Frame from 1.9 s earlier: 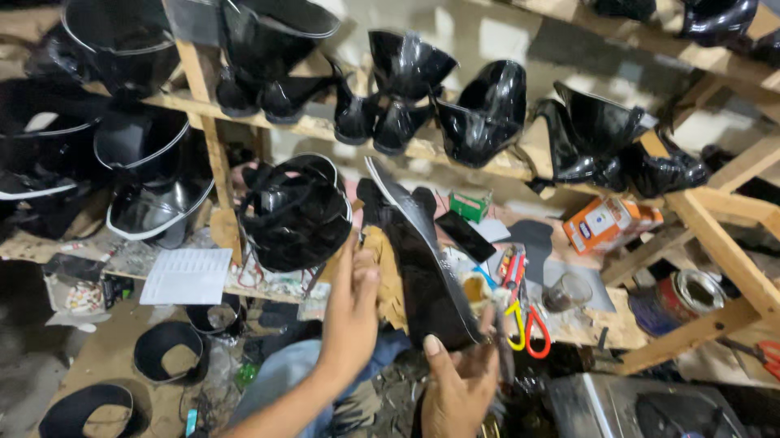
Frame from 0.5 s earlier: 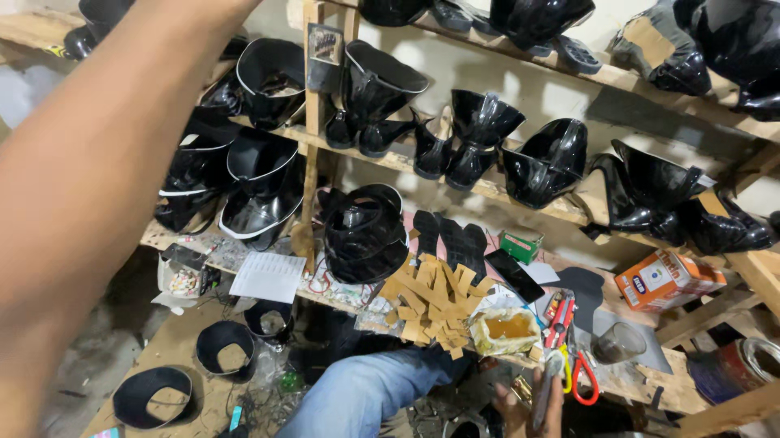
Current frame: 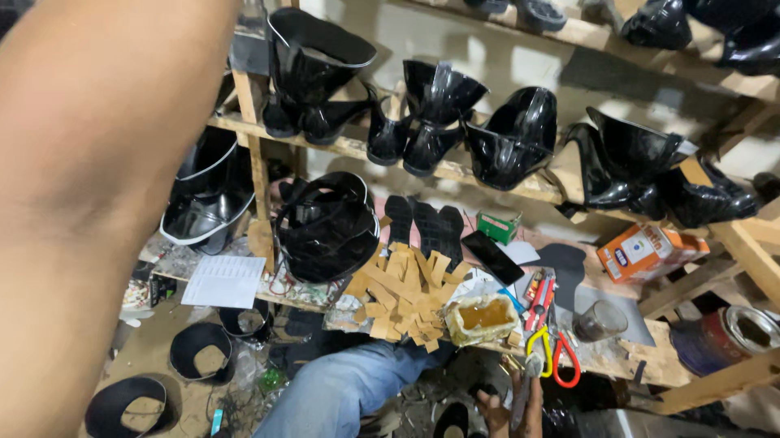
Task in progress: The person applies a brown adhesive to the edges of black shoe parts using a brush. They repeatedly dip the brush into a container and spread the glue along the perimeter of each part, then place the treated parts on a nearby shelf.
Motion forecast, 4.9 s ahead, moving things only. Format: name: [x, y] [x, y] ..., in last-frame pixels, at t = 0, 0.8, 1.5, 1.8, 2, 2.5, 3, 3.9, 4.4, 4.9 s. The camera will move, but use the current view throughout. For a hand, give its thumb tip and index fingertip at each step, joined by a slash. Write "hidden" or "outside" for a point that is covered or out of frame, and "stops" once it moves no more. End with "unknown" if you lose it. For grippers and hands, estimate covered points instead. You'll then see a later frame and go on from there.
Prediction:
glue brush with dark handle: [524, 393] [530, 386] [501, 361] [500, 363] [503, 366] [508, 370] [504, 369] [521, 370] [529, 370] [526, 310]
right hand: [498, 393]/[540, 369] [514, 375]/[523, 360] [486, 357]/[495, 342] [482, 356]/[490, 342] [490, 361]/[497, 344] stops

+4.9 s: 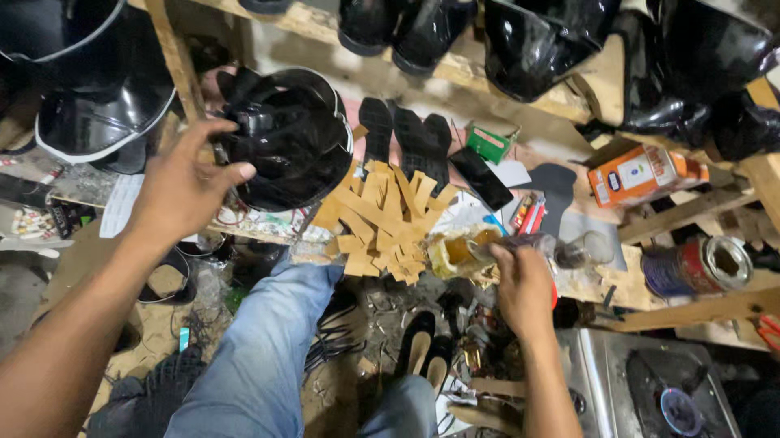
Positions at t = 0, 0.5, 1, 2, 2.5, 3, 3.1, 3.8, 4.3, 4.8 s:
glue brush with dark handle: [518, 243] [503, 259] [521, 268] [522, 300] [483, 307] [480, 358] [470, 337] [509, 311] [471, 302] [475, 295]
glossy black shoe upper with white edge: [283, 134] [252, 156] [253, 229] [416, 238] [397, 293] [413, 293] [400, 302] [379, 303] [397, 308] [356, 302]
left hand: [246, 167]/[228, 128] [193, 232]/[199, 224] [336, 273]/[336, 235] [390, 263]/[404, 221] [382, 259]/[394, 229] [383, 257]/[395, 229] [383, 254]/[391, 229] [401, 247]/[398, 202] [403, 253]/[401, 217] [378, 230]/[357, 192]
right hand: [497, 252]/[504, 259] [495, 268]/[493, 260] [500, 269]/[496, 276] [495, 292]/[493, 271] [466, 306]/[459, 283] [464, 308]/[469, 285] [458, 309]/[460, 284] [466, 302]/[470, 288] [456, 299]/[459, 272] [460, 303]/[460, 302]

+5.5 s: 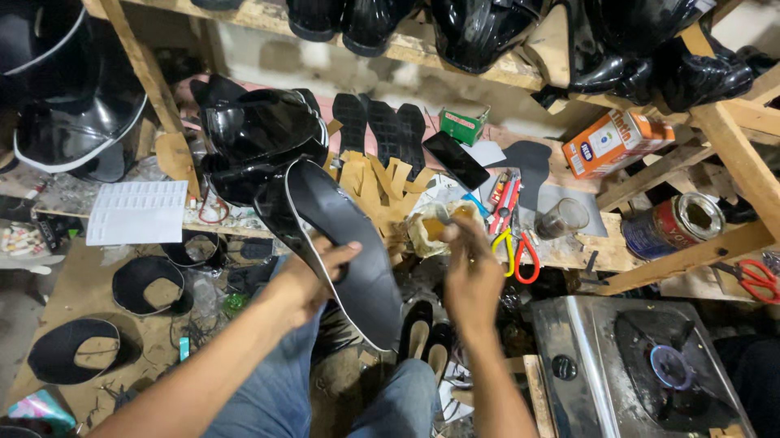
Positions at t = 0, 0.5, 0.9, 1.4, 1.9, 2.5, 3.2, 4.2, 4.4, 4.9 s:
glue brush with dark handle: [470, 237] [476, 226] [475, 238] [473, 269] [488, 249] [472, 230] [469, 236] [483, 225] [493, 238] [456, 265]
glossy black shoe upper with white edge: [339, 249] [341, 256] [354, 262] [332, 214] [319, 229] [325, 249] [341, 294] [352, 266] [359, 268] [352, 247]
left hand: [359, 247]/[347, 248] [358, 249]/[357, 248] [377, 258]/[379, 257] [352, 199]/[357, 199] [369, 234]/[382, 232] [371, 240]/[366, 247] [365, 264]/[383, 250] [372, 255]/[346, 275] [384, 250]/[348, 265] [366, 223]/[353, 238]
right hand: [447, 235]/[458, 221] [459, 237]/[467, 242] [449, 241]/[445, 230] [463, 270]/[455, 261] [467, 253]/[463, 241] [462, 245]/[464, 234] [450, 242]/[447, 228] [466, 233]/[461, 239] [464, 245]/[455, 242] [434, 274]/[431, 261]

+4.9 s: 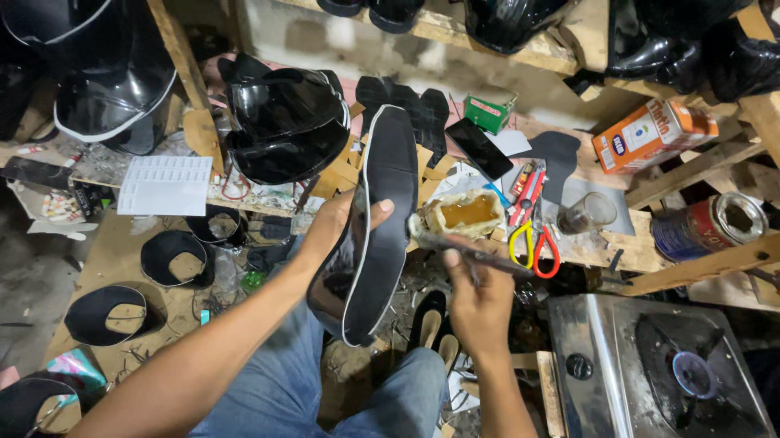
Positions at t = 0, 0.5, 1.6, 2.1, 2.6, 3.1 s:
glue brush with dark handle: [473, 252] [450, 274] [491, 220] [457, 250] [458, 255] [450, 248]
glossy black shoe upper with white edge: [369, 229] [345, 193] [362, 192] [370, 180] [364, 184] [346, 178]
left hand: [384, 205]/[371, 220] [358, 170]/[362, 179] [375, 214]/[365, 210] [384, 215]/[379, 190] [376, 218]/[371, 189] [377, 209]/[359, 176]
right hand: [450, 260]/[448, 246] [422, 277]/[421, 264] [475, 228]/[473, 233] [445, 257]/[440, 248] [444, 269]/[436, 252] [400, 274]/[457, 226]

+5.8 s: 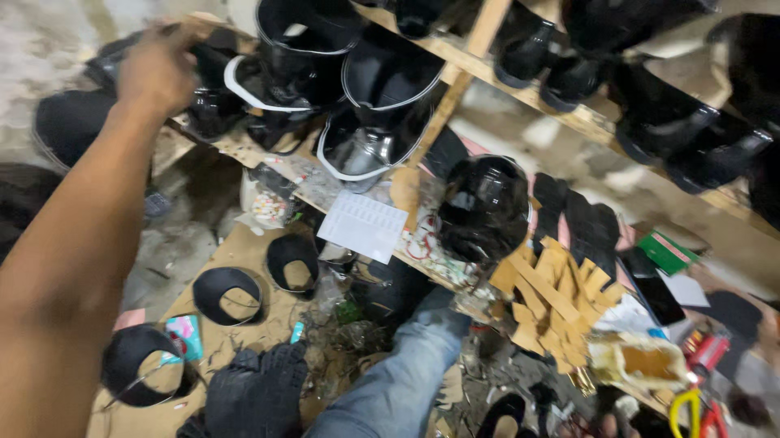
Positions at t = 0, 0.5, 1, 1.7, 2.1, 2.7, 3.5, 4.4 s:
glue brush with dark handle: hidden outside outside [689, 383] [703, 416] [720, 437] outside outside
glossy black shoe upper with white edge: [483, 204] [483, 204] [513, 205] [314, 268] [384, 374] [560, 315] [573, 402] [543, 404]
left hand: [191, 50]/[187, 7] [484, 223]/[476, 159] [510, 222]/[502, 162] [398, 309]/[379, 282] [480, 342]/[474, 314] [561, 383]/[582, 325] [556, 364]/[581, 327] [548, 354]/[573, 327]
right hand: [598, 428]/[636, 420] outside/[636, 434] outside [678, 391]/[690, 397] [686, 410]/[685, 413] [694, 428]/[677, 409] outside/[683, 429] [653, 432]/[670, 420]

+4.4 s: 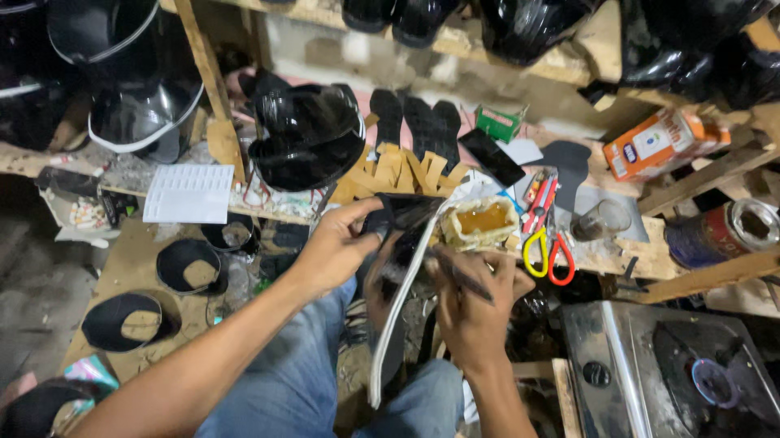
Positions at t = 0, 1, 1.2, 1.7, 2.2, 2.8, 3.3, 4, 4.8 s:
glue brush with dark handle: [461, 275] [482, 261] [479, 250] [472, 242] [467, 256] [514, 214] [503, 238] [500, 286] [497, 266]
glossy black shoe upper with white edge: [400, 286] [377, 280] [372, 290] [377, 285] [381, 261] [358, 255] [388, 269] [334, 221] [313, 246]
left hand: [378, 240]/[391, 208] [392, 239]/[382, 214] [385, 247]/[379, 234] [368, 256]/[372, 205] [381, 228]/[368, 221] [374, 255]/[380, 237] [407, 266]/[388, 264] [359, 204]/[354, 192] [373, 225]/[385, 244]
right hand: [442, 262]/[450, 246] [452, 258]/[467, 233] [454, 248]/[458, 227] [451, 247]/[451, 234] [422, 268]/[450, 237] [496, 226]/[508, 230] [480, 242]/[476, 229] [477, 291]/[469, 281] [472, 267]/[473, 253]

